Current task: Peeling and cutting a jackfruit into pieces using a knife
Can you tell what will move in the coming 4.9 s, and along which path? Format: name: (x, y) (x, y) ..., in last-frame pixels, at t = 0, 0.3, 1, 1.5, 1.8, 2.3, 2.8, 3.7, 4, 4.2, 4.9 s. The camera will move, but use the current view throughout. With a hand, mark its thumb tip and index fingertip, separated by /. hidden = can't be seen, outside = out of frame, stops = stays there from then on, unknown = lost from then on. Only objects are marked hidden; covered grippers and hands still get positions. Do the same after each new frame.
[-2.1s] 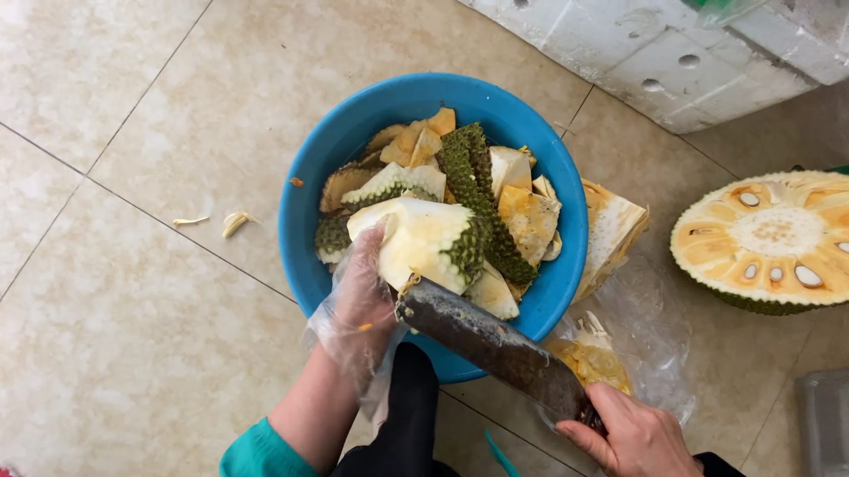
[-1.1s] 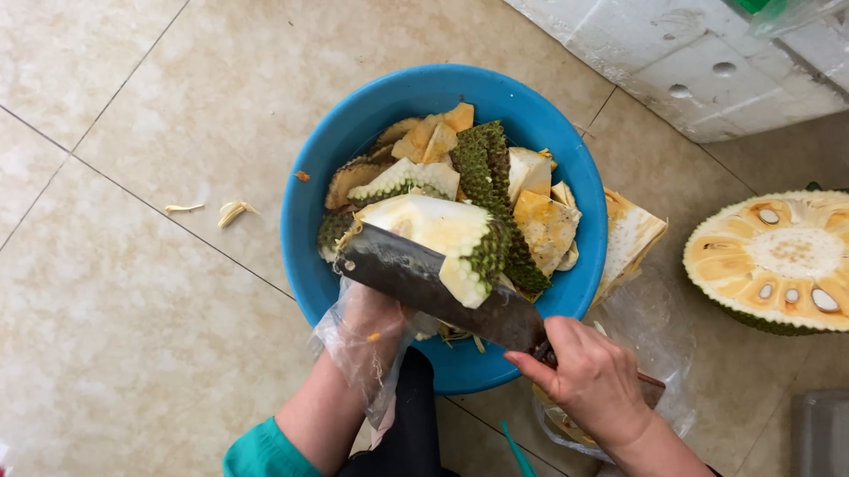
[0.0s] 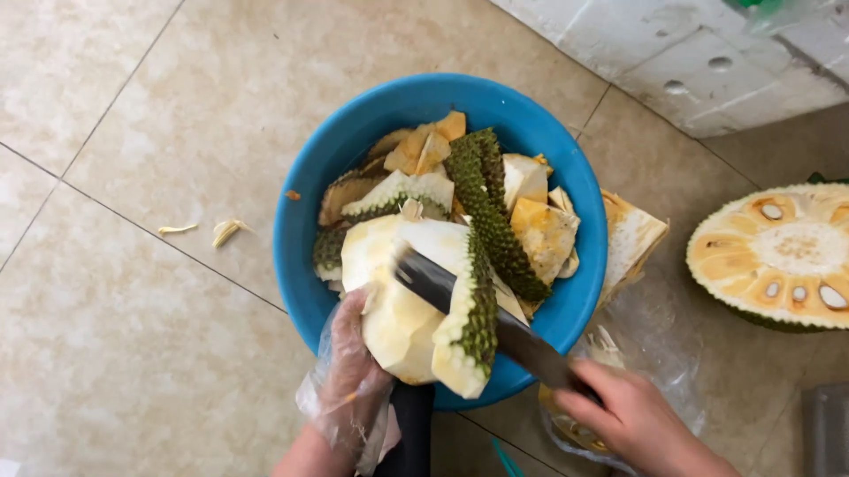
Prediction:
large dark-bladed knife: (501, 331) (503, 327) (501, 318) (464, 243) (541, 299) (572, 296) (569, 306) (487, 312) (512, 316) (474, 274) (516, 352)
pale jackfruit chunk: (411, 298) (408, 299) (418, 311) (419, 308) (427, 312) (410, 300) (437, 266) (443, 230) (438, 229) (440, 230) (438, 251)
left hand: (372, 283)/(402, 263) (365, 293)/(393, 268) (373, 302)/(405, 285) (369, 304)/(403, 284) (375, 302)/(409, 281) (358, 316)/(404, 268) (395, 249)/(420, 234) (397, 202)/(428, 194) (394, 201)/(421, 193) (403, 203)/(421, 197) (397, 222)/(433, 217)
right hand: (557, 390)/(577, 390) (556, 382)/(572, 382) (541, 369)/(554, 370) (535, 311)/(552, 339) (582, 355)/(605, 399) (616, 348)/(616, 393) (623, 407)/(625, 421) (534, 377)/(567, 359) (554, 381)/(587, 363) (522, 338)/(557, 334) (576, 419)/(614, 414)

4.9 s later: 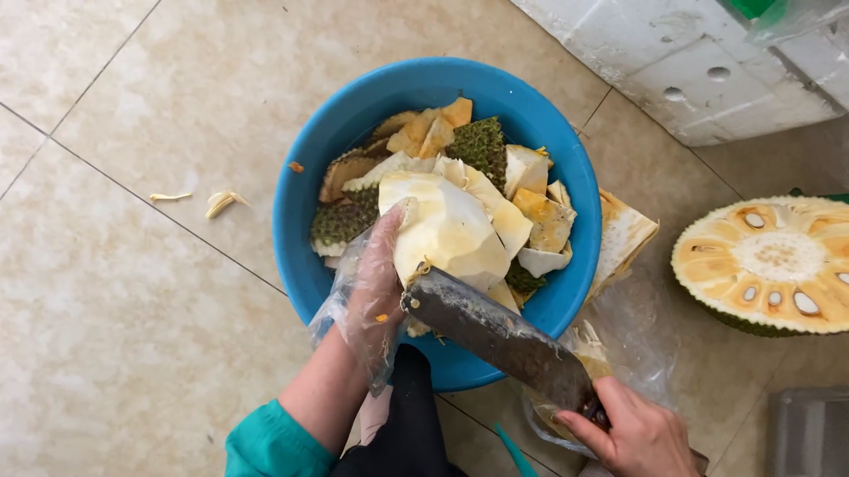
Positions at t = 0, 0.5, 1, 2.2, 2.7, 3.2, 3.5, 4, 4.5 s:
large dark-bladed knife: (508, 344) (566, 279) (469, 297) (501, 273) (503, 312) (477, 257) (521, 307) (543, 285) (498, 355)
pale jackfruit chunk: (442, 238) (433, 259) (428, 263) (439, 270) (425, 275) (424, 274) (425, 274) (413, 272) (422, 258)
left hand: (403, 206)/(438, 205) (393, 246)/(420, 236) (384, 239)/(413, 243) (413, 254)/(417, 237) (396, 259)/(418, 254) (391, 258)/(417, 254) (392, 259)/(415, 249) (366, 247)/(404, 240) (339, 231)/(413, 219)
right hand: (563, 412)/(599, 408) (579, 329)/(582, 354) (512, 349)/(540, 354) (534, 315)/(533, 357) (543, 374)/(556, 390) (510, 317)/(527, 335) (553, 349)/(562, 385) (581, 362)/(565, 394) (562, 417)/(588, 408)

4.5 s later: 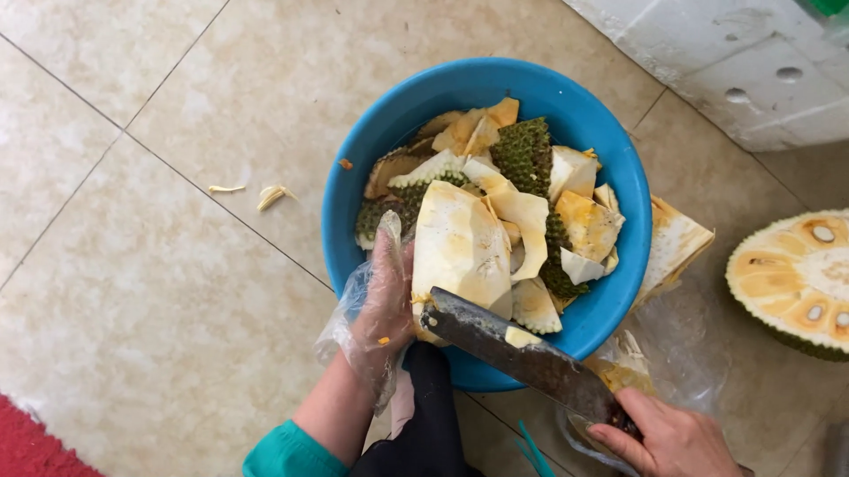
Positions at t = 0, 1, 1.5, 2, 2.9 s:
large dark-bladed knife: (531, 360) (551, 308) (533, 282) (546, 282) (517, 202)
pale jackfruit chunk: (460, 257) (474, 235) (459, 234) (455, 237) (473, 248)
left hand: (381, 227)/(453, 219) (444, 232)/(504, 247) (484, 307)/(479, 249) (471, 298)/(464, 213) (472, 318)/(441, 242)
right hand: (595, 428)/(623, 422) (617, 364)/(659, 358) (594, 336)/(632, 329) (603, 333)/(640, 338) (577, 263)/(602, 292)

